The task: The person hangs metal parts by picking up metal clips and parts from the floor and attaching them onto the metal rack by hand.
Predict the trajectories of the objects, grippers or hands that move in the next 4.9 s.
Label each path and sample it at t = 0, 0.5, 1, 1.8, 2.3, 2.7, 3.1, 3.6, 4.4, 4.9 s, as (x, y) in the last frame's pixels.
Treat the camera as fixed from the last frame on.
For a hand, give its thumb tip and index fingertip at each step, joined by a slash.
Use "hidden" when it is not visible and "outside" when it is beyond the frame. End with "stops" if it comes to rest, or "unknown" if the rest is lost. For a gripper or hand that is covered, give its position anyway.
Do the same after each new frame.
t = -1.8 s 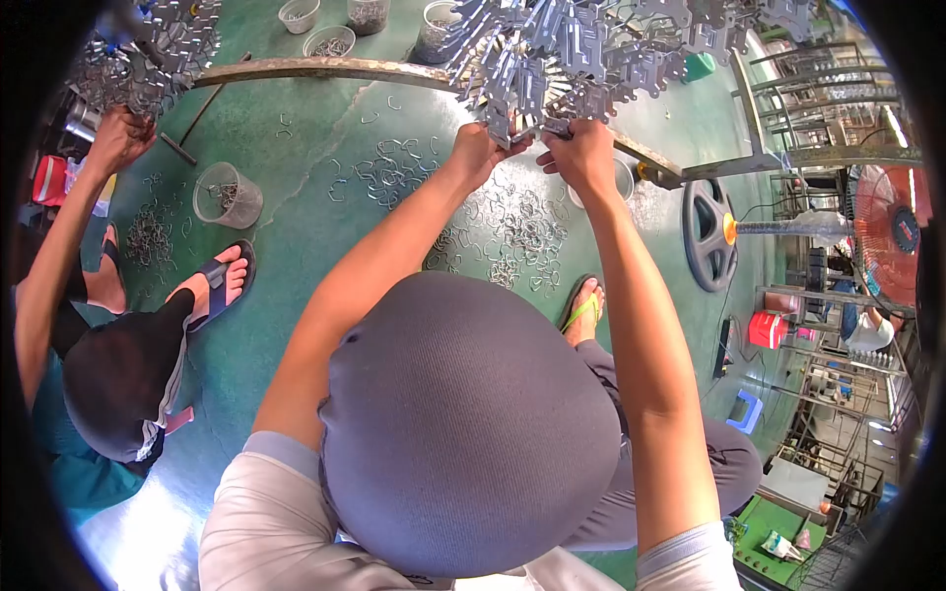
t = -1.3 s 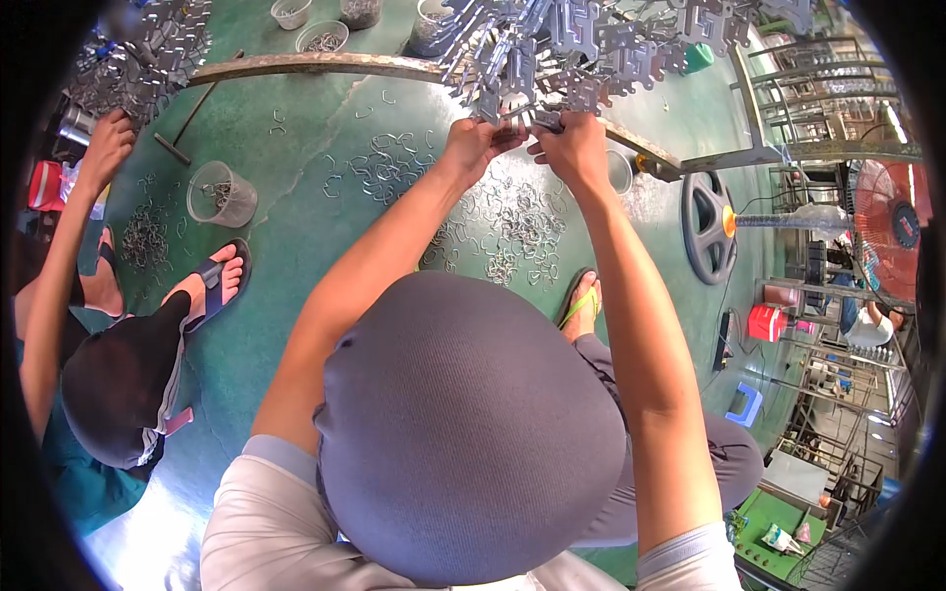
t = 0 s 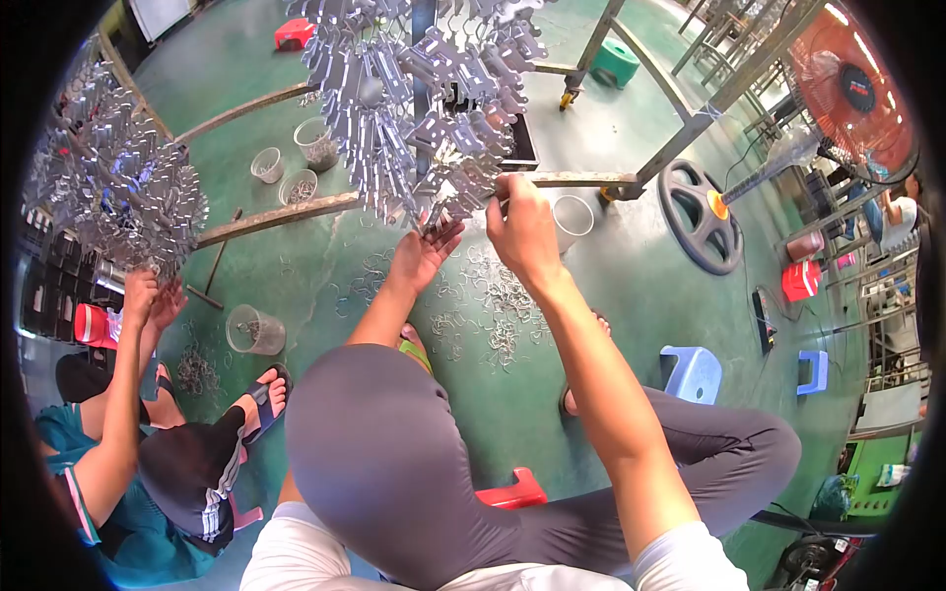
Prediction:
small flat metal plate: hidden (457, 217) (455, 221) (442, 204) (446, 240) (454, 239) hidden hidden (444, 232) (441, 239)
curved wire hook: hidden hidden hidden hidden hidden hidden hidden hidden (480, 238) (450, 247)
left hand: (423, 222)/(443, 218) (422, 225)/(441, 224) (425, 228)/(443, 225) (415, 245)/(424, 248) (463, 249)/(454, 237) (469, 262)/(463, 254) (450, 249)/(449, 242) (441, 224)/(438, 216) (437, 222)/(433, 221) (432, 229)/(427, 229)
right hand: (496, 200)/(497, 177) (466, 218)/(479, 223) (466, 223)/(476, 223) (432, 207)/(439, 197) (458, 259)/(459, 228) (466, 271)/(475, 258) (447, 253)/(458, 254) (552, 308)/(556, 304) (484, 252)/(484, 241) (455, 259)/(456, 251)

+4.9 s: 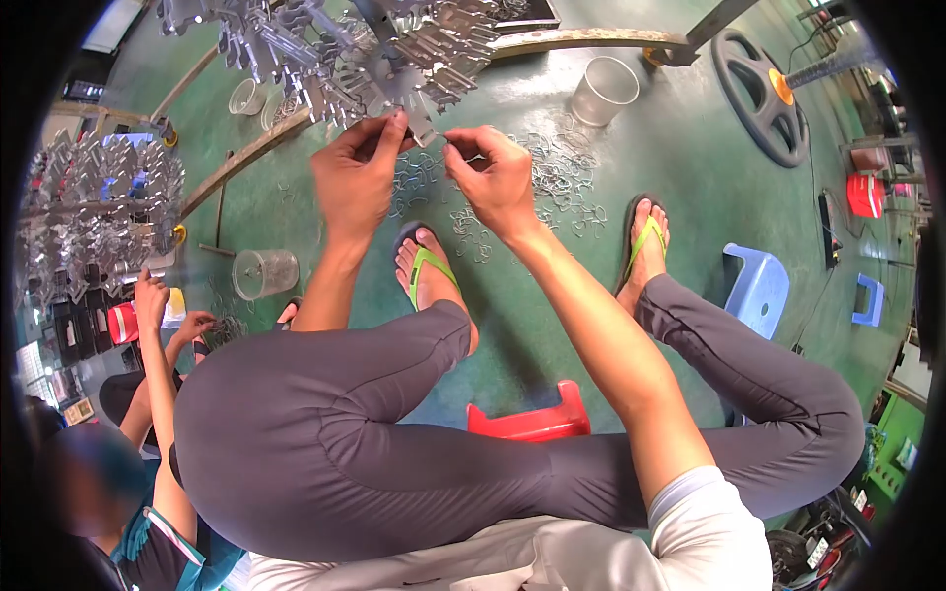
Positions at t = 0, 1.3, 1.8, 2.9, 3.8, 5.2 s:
small flat metal plate: (421, 129) (444, 83) (433, 90) (444, 94) (425, 93) (454, 130)
left hand: (403, 119)/(401, 120) (452, 114)/(450, 110) (393, 108)/(415, 102) (409, 107)/(428, 107) (415, 108)/(428, 104) (434, 128)/(405, 105)
right hand: (448, 150)/(450, 139) (442, 90)/(454, 86) (428, 104)/(441, 106) (439, 107)/(460, 102) (418, 108)/(447, 106) (444, 146)/(469, 151)

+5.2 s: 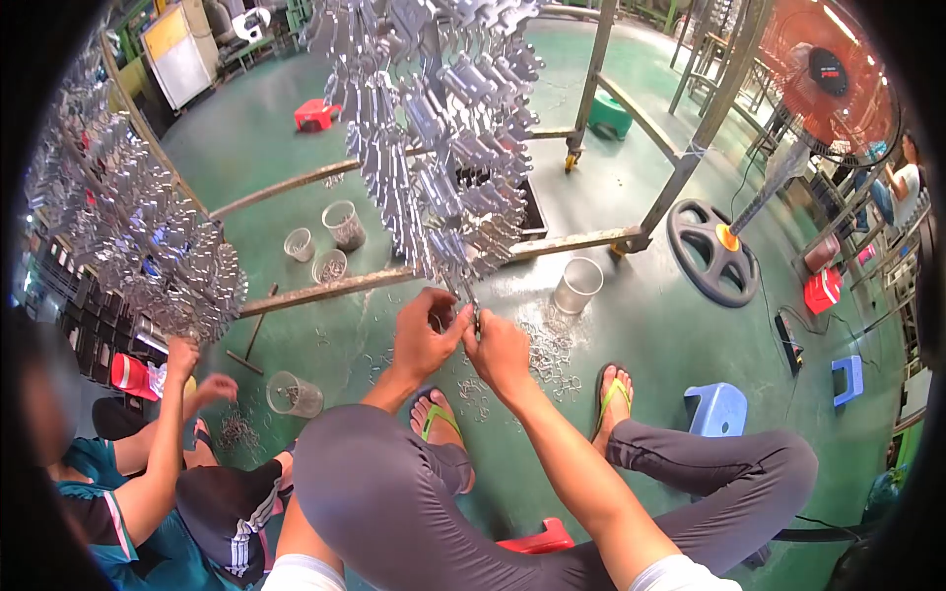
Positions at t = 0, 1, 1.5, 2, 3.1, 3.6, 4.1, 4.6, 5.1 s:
small flat metal plate: (476, 315) (470, 298) (461, 309) (495, 309) (477, 311) (468, 296) (466, 298) (459, 301) (460, 305)
left hand: (468, 312)/(453, 296) (440, 278)/(437, 273) (479, 312)/(479, 301) (499, 291)/(499, 280) (475, 306)/(469, 310) (464, 288)/(460, 285) (461, 291)/(458, 285) (454, 295)/(452, 289) (459, 296)/(455, 295)
right hand: (469, 324)/(483, 329) (466, 305)/(477, 309) (461, 308)/(458, 300) (489, 323)/(497, 302) (551, 351)/(556, 348) (557, 330)/(560, 327) (527, 361)/(525, 345) (510, 346)/(510, 346) (507, 355)/(514, 350)

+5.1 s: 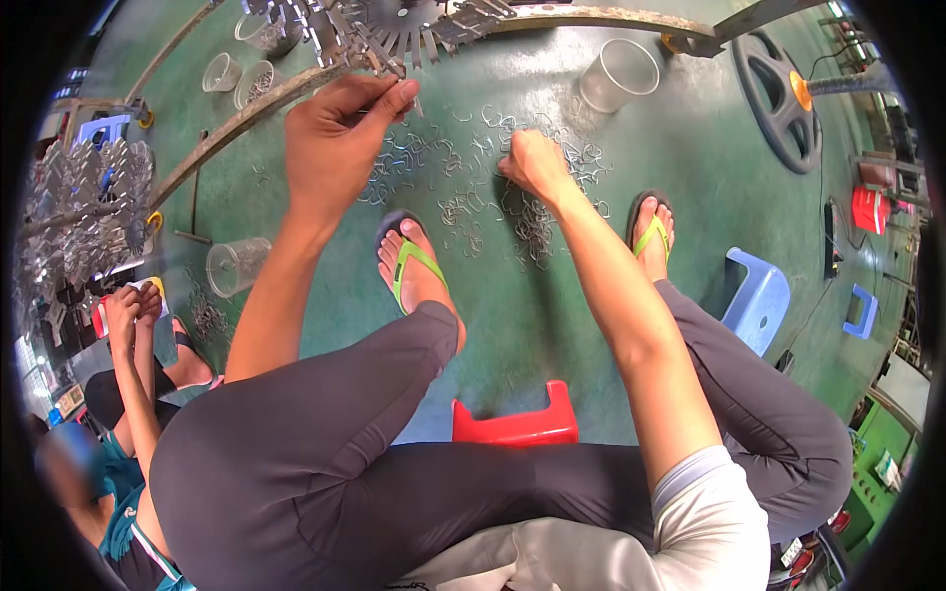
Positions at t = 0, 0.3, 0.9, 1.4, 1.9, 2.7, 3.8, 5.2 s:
small flat metal plate: (415, 106) (418, 112) (427, 120) (427, 120) (448, 98) (429, 106) hidden hidden
curved wire hook: hidden (481, 133) (453, 117) (442, 124) (442, 68) (429, 89) hidden hidden
left hand: (410, 91)/(405, 88) (408, 98)/(405, 103) (408, 116)/(410, 104) (406, 112)/(406, 100) (415, 104)/(412, 95) (427, 106)/(428, 108) (416, 162)/(413, 131) unknown
right hand: (509, 165)/(519, 157) (494, 143)/(489, 136) (468, 133)/(467, 121) (451, 137)/(453, 125) (446, 79)/(451, 75) (432, 103)/(433, 89) (465, 125)/(459, 117) unknown

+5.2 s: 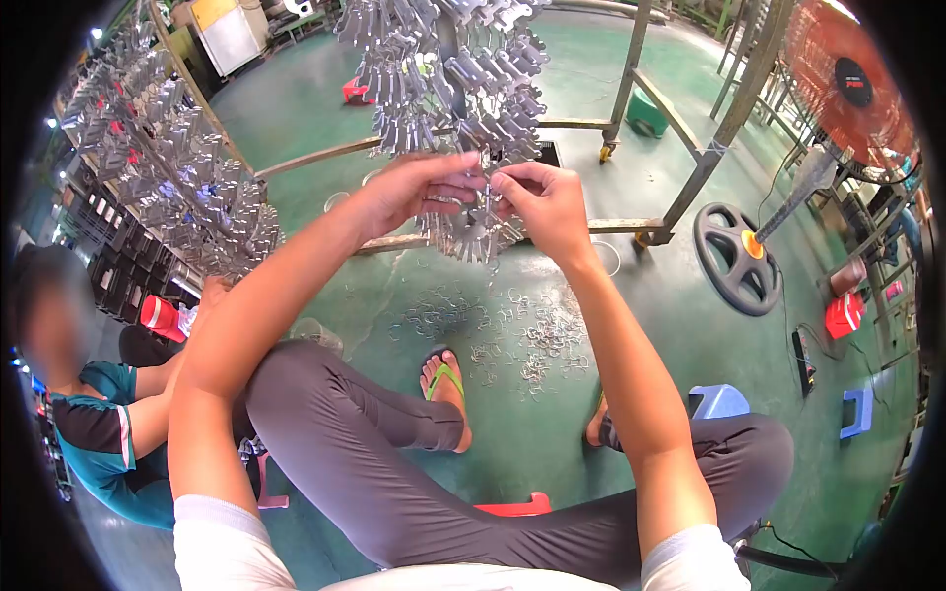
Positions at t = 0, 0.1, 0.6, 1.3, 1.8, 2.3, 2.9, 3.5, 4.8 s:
small metal bracket: (485, 174) (486, 198) (474, 221) (457, 216) (474, 208) (458, 174) (440, 135) (467, 189) hidden
left hand: (469, 161)/(479, 174) (476, 189)/(482, 188) (480, 230)/(474, 214) (459, 234)/(460, 205) (470, 226)/(471, 202) (466, 147)/(436, 152) (458, 147)/(432, 167) (470, 173)/(456, 188) (465, 268)/(455, 265)
right hand: (494, 177)/(493, 178) (492, 181)/(491, 181) (529, 238)/(528, 229) (475, 200)/(471, 197) (481, 195)/(480, 190) (493, 174)/(492, 173) (497, 176)/(497, 173) (486, 191)/(488, 182) (537, 344)/(535, 341)

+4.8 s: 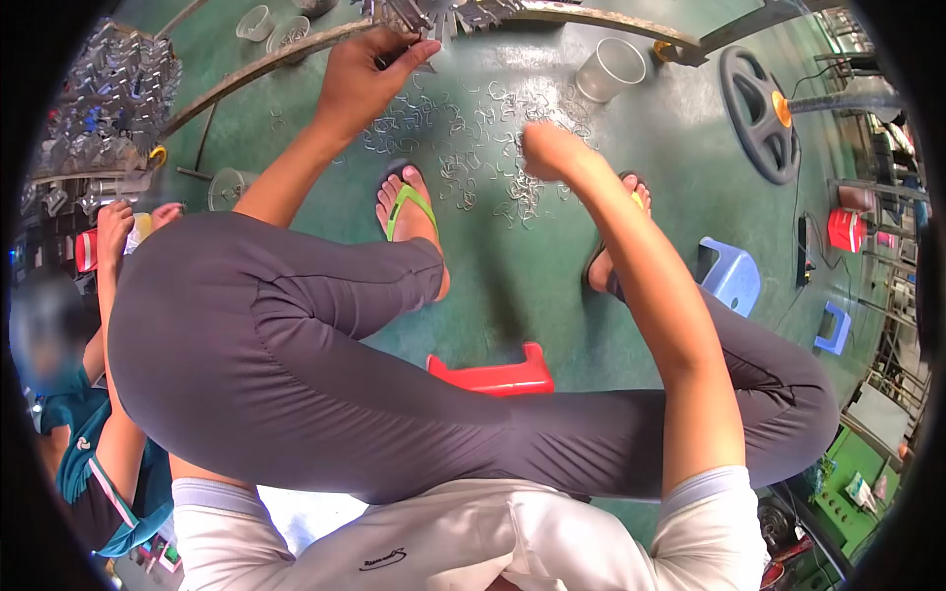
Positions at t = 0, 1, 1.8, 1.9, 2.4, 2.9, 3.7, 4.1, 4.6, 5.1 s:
curved wire hook: hidden hidden hidden hidden hidden hidden hidden hidden (472, 190) (465, 111)
left hand: (436, 51)/(416, 50) (415, 46)/(402, 48) (418, 51)/(410, 40) (418, 50)/(412, 38) (422, 50)/(410, 42) (413, 50)/(404, 41) (414, 48)/(405, 40) (414, 49)/(405, 41) (408, 53)/(399, 44) (416, 52)/(416, 45)
right hand: (538, 160)/(533, 155) (571, 186)/(575, 178) (562, 178)/(567, 165) (560, 178)/(566, 166) (563, 174)/(566, 170) (549, 177)/(557, 179) (478, 197)/(486, 191) (471, 199)/(478, 198) (477, 193)/(485, 195) (475, 110)/(475, 105)

